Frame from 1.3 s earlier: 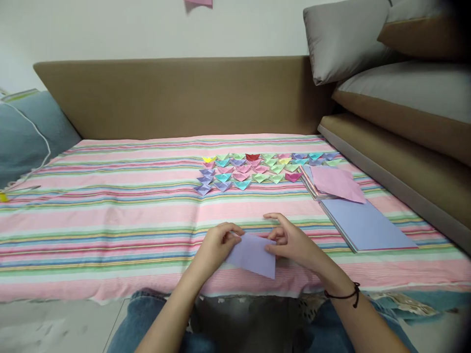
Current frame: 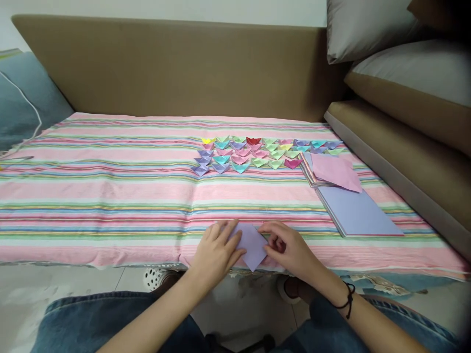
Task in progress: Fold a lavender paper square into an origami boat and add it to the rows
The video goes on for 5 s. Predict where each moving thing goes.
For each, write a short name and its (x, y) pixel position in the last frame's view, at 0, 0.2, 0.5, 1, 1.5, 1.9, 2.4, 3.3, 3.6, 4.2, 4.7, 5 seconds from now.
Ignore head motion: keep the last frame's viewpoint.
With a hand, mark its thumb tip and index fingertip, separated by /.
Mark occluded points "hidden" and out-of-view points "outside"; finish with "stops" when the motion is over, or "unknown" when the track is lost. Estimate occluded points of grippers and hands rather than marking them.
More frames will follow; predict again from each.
lavender paper square: (251, 245) (250, 244) (244, 244) (240, 244) (240, 246) (240, 245) (241, 237) (242, 232) (243, 230) stops
left hand: (243, 251)/(242, 234) (237, 248)/(246, 233) (242, 244)/(250, 237) (244, 224)/(246, 209) (242, 223)/(243, 206) (243, 224)/(244, 207) (240, 272)/(245, 257) (240, 251)/(236, 228) (240, 248)/(241, 229) (226, 242)/(222, 231) (238, 259)/(248, 246) (247, 265)/(247, 243)
right hand: (267, 243)/(256, 233) (265, 238)/(256, 230) (260, 240)/(249, 237) (260, 241)/(247, 237) (248, 230)/(242, 218) (258, 244)/(246, 236) (256, 255)/(246, 239) (253, 240)/(252, 245) (251, 243)/(251, 243) (247, 239)/(251, 243) (249, 234)/(251, 241) (249, 234)/(252, 239)

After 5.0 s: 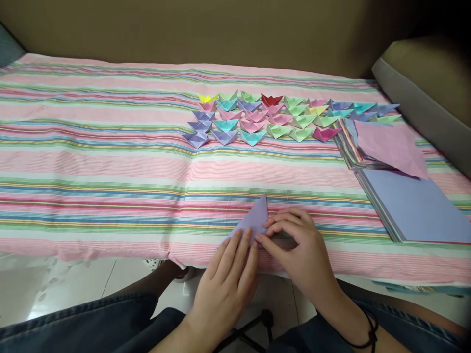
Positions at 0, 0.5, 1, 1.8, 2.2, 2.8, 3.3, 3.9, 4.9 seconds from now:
left hand: (256, 270)/(257, 243) (258, 269)/(260, 241) (259, 270)/(267, 246) (256, 270)/(269, 246) (257, 276)/(273, 250) (253, 275)/(261, 247) (251, 272)/(268, 249) (251, 277)/(262, 248) (223, 277)/(224, 252)
right hand: (262, 232)/(267, 240) (276, 232)/(265, 234) (275, 232)/(263, 234) (272, 236)/(258, 233) (266, 236)/(250, 235) (263, 236)/(243, 222) (267, 233)/(242, 224) (267, 238)/(241, 225) (267, 239)/(242, 226)

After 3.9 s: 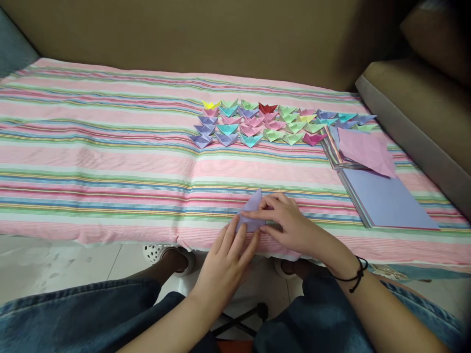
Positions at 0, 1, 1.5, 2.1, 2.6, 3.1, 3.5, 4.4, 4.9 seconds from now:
lavender paper square: (251, 212) (248, 217) (244, 218) (246, 217) (245, 216) (244, 217) (247, 217) (254, 230) (254, 247)
left hand: (248, 259)/(258, 233) (224, 257)/(226, 235) (224, 283)/(230, 273) (205, 277)/(212, 265) (205, 284)/(220, 265) (218, 288)/(234, 264) (247, 268)/(257, 248) (258, 229)/(251, 213) (265, 230)/(261, 227)
right hand: (262, 224)/(240, 212) (262, 225)/(241, 213) (263, 225)/(241, 213) (261, 225)/(241, 213) (261, 226)/(240, 213) (261, 226)/(239, 213) (262, 226)/(239, 212) (274, 222)/(271, 227) (266, 232)/(268, 240)

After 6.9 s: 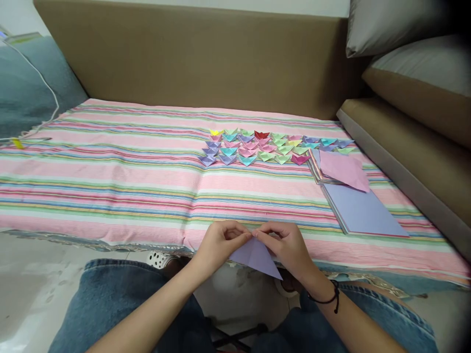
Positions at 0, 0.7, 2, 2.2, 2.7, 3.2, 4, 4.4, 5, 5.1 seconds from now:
lavender paper square: (255, 254) (257, 252) (255, 254) (255, 255) (286, 218) (248, 230) (251, 225) (254, 220) (258, 220) (262, 224)
left hand: (255, 234)/(252, 240) (251, 231)/(250, 240) (255, 237)/(253, 240) (254, 236)/(253, 241) (240, 223)/(237, 229) (252, 228)/(245, 220) (249, 221)/(250, 216) (249, 224)/(252, 220) (247, 226)/(249, 209) (250, 230)/(252, 213)
right hand: (255, 231)/(254, 241) (261, 227)/(258, 233) (257, 233)/(256, 237) (255, 235)/(253, 240) (294, 205)/(294, 205) (262, 222)/(265, 218) (258, 221)/(255, 211) (255, 223)/(249, 208) (263, 219)/(260, 210) (261, 224)/(259, 213)

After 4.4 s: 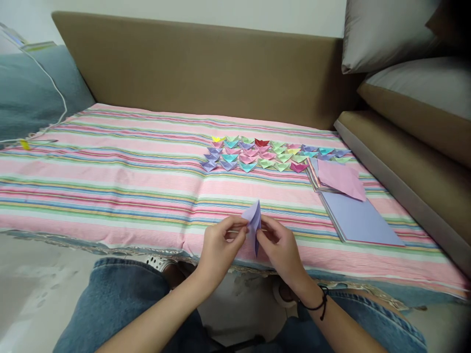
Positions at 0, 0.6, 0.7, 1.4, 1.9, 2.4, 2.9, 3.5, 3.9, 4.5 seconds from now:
lavender paper square: (254, 226) (258, 226) (262, 230) (270, 231) (254, 211) (248, 227) (252, 232) (252, 234) (250, 233) (250, 243)
left hand: (249, 229)/(252, 225) (247, 231)/(249, 214) (250, 235)/(252, 218) (253, 235)/(252, 230) (252, 229)/(249, 227) (250, 231)/(242, 210) (251, 234)/(248, 231) (256, 242)/(250, 233) (254, 235)/(248, 225) (258, 242)/(255, 235)
right hand: (255, 228)/(249, 214) (263, 224)/(260, 216) (261, 230)/(259, 219) (263, 230)/(260, 228) (260, 223)/(260, 220) (257, 235)/(256, 235) (252, 239)/(254, 231) (256, 234)/(265, 219) (263, 227)/(276, 212) (262, 233)/(274, 214)

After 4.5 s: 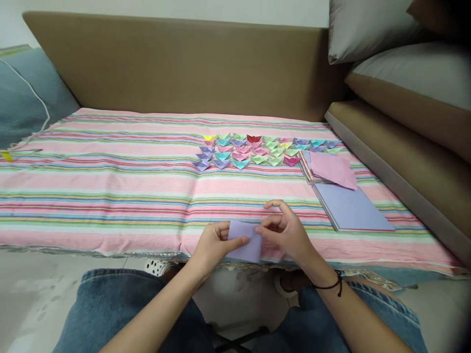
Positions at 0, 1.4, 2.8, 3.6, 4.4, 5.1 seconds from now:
lavender paper square: (245, 240) (256, 247) (243, 231) (258, 247) (256, 241) (247, 227)
left hand: (252, 239)/(249, 232) (246, 232)/(246, 238) (232, 215)/(229, 222) (249, 233)/(247, 237) (244, 227)/(242, 232) (254, 238)/(254, 241)
right hand: (256, 229)/(267, 210) (253, 231)/(262, 217) (252, 237)/(261, 214) (250, 232)/(264, 208) (264, 219)/(272, 199) (247, 233)/(258, 203)

